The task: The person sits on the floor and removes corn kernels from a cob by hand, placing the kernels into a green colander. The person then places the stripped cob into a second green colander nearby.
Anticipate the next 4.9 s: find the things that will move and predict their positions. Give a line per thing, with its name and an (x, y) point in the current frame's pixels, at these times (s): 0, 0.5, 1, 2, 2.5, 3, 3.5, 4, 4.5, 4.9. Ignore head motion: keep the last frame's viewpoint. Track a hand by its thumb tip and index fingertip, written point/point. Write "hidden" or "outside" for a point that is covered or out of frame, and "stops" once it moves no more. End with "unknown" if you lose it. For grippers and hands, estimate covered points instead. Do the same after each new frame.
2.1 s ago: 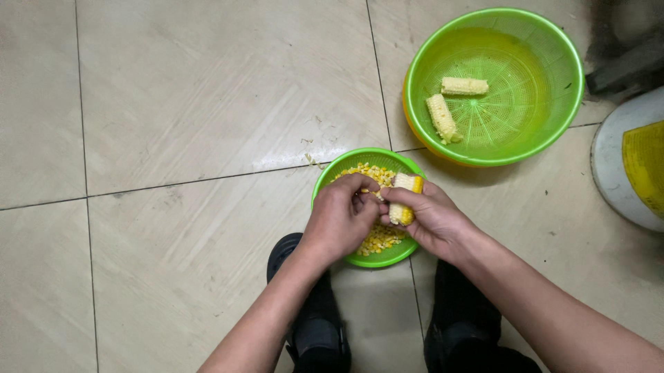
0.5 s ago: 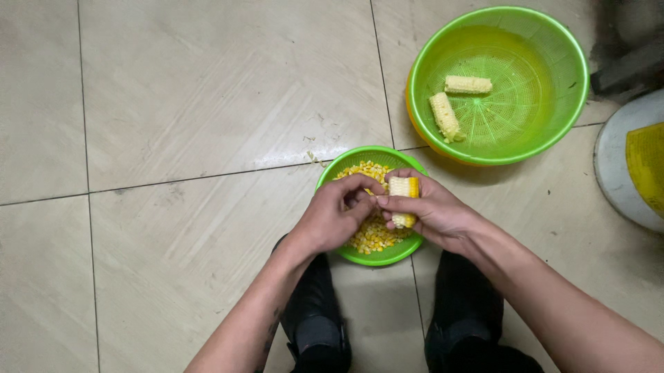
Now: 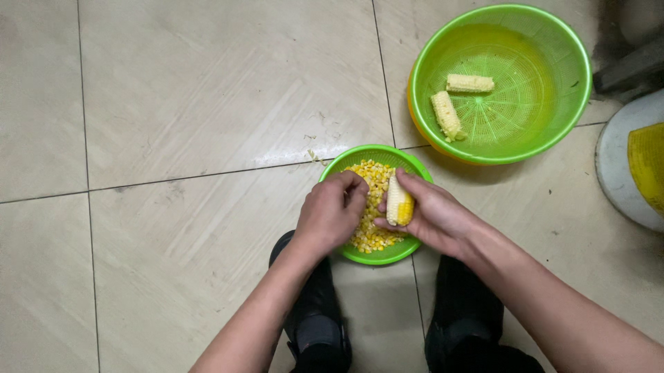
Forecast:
left hand: (361, 192)/(366, 192) (397, 192)/(380, 202) (390, 193)/(382, 201) (365, 186)/(374, 179) (369, 189)/(376, 185) (394, 212)/(380, 216) (380, 208)/(381, 212) (383, 214)/(375, 220) (390, 217)/(380, 212) (378, 214)/(374, 215)
right hand: (395, 174)/(382, 186) (394, 160)/(363, 173) (395, 168)/(382, 176) (380, 188)/(389, 178) (384, 181)/(386, 179) (391, 159)/(381, 167) (393, 155)/(384, 167) (392, 156)/(381, 161) stops

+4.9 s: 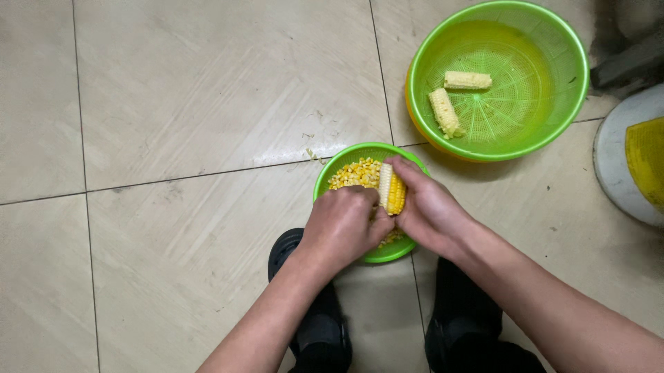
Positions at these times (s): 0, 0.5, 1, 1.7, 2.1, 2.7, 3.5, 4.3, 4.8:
partly shelled yellow corn cob: (392, 189) (394, 191) (384, 197) (400, 191) (403, 191) (402, 194) (388, 199) (405, 192) (404, 192)
left hand: (377, 211)/(373, 213) (362, 193)/(353, 213) (390, 176)/(370, 192) (369, 182)/(376, 180) (373, 193)/(383, 186) (366, 192)/(372, 186) (385, 178)/(373, 194) (372, 188)/(382, 185) (374, 193)/(381, 187)
right hand: (392, 158)/(382, 158) (408, 160)/(387, 165) (395, 168)/(379, 169) (378, 179)/(377, 176) (376, 189)/(385, 173) (375, 192)/(385, 175) (388, 165)/(363, 175) (377, 184)/(385, 173) (378, 184)/(389, 172)

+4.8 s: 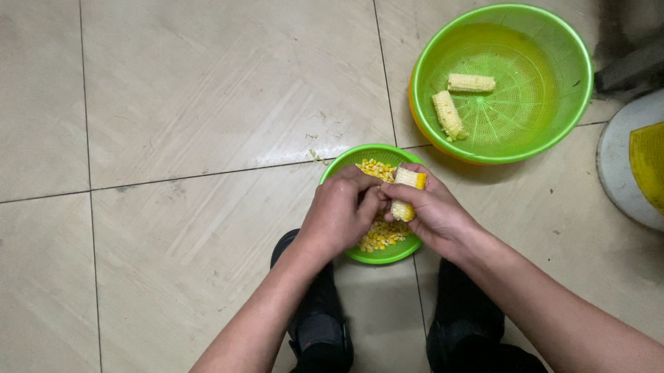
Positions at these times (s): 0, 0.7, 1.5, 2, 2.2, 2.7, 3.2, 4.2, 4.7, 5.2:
partly shelled yellow corn cob: (407, 194) (392, 193) (405, 192) (408, 193) (406, 194) (401, 194) (402, 194) (408, 192) stops
left hand: (376, 194)/(383, 188) (406, 196)/(378, 199) (375, 186)/(388, 182) (378, 194)/(384, 187) (379, 195)/(386, 189) (383, 189)/(379, 200) (394, 192)/(382, 201) (373, 190)/(384, 180) (377, 201)/(389, 187) (371, 197)/(380, 186)
right hand: (381, 185)/(392, 173) (395, 160)/(365, 172) (382, 182)/(380, 177) (381, 185)/(391, 173) (380, 187)/(392, 174) (398, 160)/(379, 174) (400, 161)/(372, 173) (377, 187)/(380, 180) (378, 194)/(383, 182) (388, 179)/(390, 184)

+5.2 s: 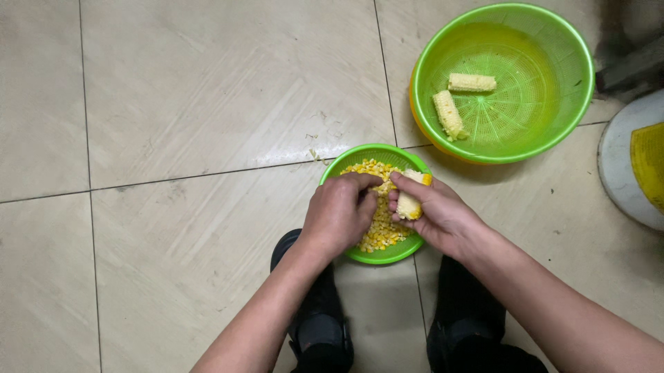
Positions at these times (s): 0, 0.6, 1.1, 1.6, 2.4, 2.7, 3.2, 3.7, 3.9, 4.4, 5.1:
partly shelled yellow corn cob: (412, 194) (404, 190) (399, 194) (402, 192) (403, 185) (405, 183) (402, 183) (401, 183) (403, 180) (409, 187) (394, 201)
left hand: (371, 196)/(380, 186) (399, 212)/(385, 207) (380, 211)/(379, 216) (388, 215)/(379, 211) (385, 208)/(383, 206) (386, 206)/(380, 206) (382, 202)/(380, 202) (376, 203)/(374, 200) (367, 195)/(362, 197) (369, 196)/(372, 196) (392, 178)/(379, 189)
right hand: (388, 179)/(391, 183) (402, 157)/(381, 166) (394, 162)/(373, 172) (401, 159)/(378, 168) (401, 152)/(377, 162) (409, 155)/(383, 154) (410, 153)/(380, 154) (407, 152)/(383, 157) (417, 156)/(394, 161) (431, 160)/(399, 169) (399, 172)/(376, 172)

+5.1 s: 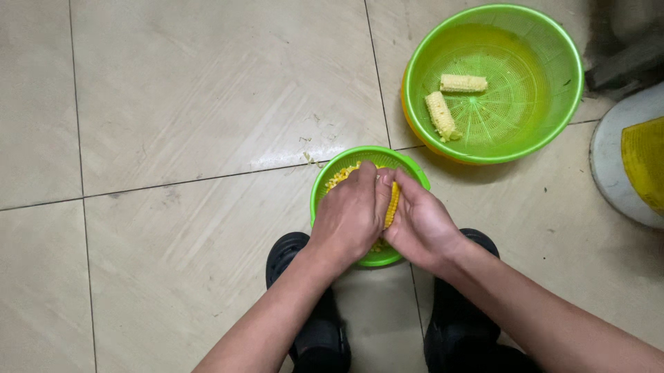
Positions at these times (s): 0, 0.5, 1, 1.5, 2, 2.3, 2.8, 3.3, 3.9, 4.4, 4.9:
partly shelled yellow corn cob: (389, 201) (392, 200) (398, 197) (385, 197) (392, 202) (398, 194) (402, 195) (401, 197) (402, 201) (393, 199) (394, 197)
left hand: (386, 178)/(374, 189) (372, 189)/(369, 192) (369, 194)/(380, 185) (397, 192)/(371, 202) (380, 181)/(371, 196) (372, 187)/(375, 189) (370, 197)/(376, 189) (370, 195)/(377, 186) (367, 197)/(368, 194) (378, 195)/(373, 192) (392, 191)/(377, 199)
right hand: (394, 171)/(371, 172) (389, 168)/(375, 178) (378, 189)/(384, 175) (392, 162)/(362, 176) (396, 164)/(368, 182) (379, 183)/(373, 179) (377, 190)/(383, 175) (373, 184)/(380, 177) (381, 184)/(380, 187) (396, 168)/(371, 180) (391, 163)/(359, 173)

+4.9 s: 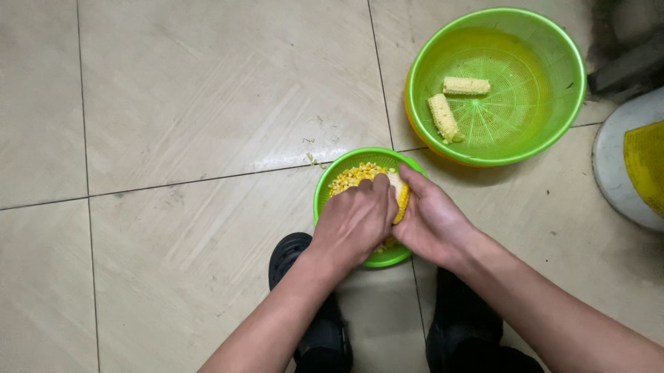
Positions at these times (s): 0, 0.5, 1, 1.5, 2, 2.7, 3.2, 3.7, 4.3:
left hand: (395, 192)/(380, 200) (378, 189)/(376, 190) (376, 192)/(381, 187) (366, 191)/(370, 189) (406, 200)/(382, 205) (386, 194)/(375, 207) (383, 202)/(374, 198) (373, 200)/(375, 193) (372, 190)/(373, 189)
right hand: (395, 164)/(363, 174) (383, 178)/(374, 181) (378, 188)/(380, 180) (400, 166)/(382, 179) (400, 165)/(368, 173) (395, 168)/(375, 182) (378, 193)/(381, 185) (380, 192)/(387, 183) (404, 173)/(378, 177)

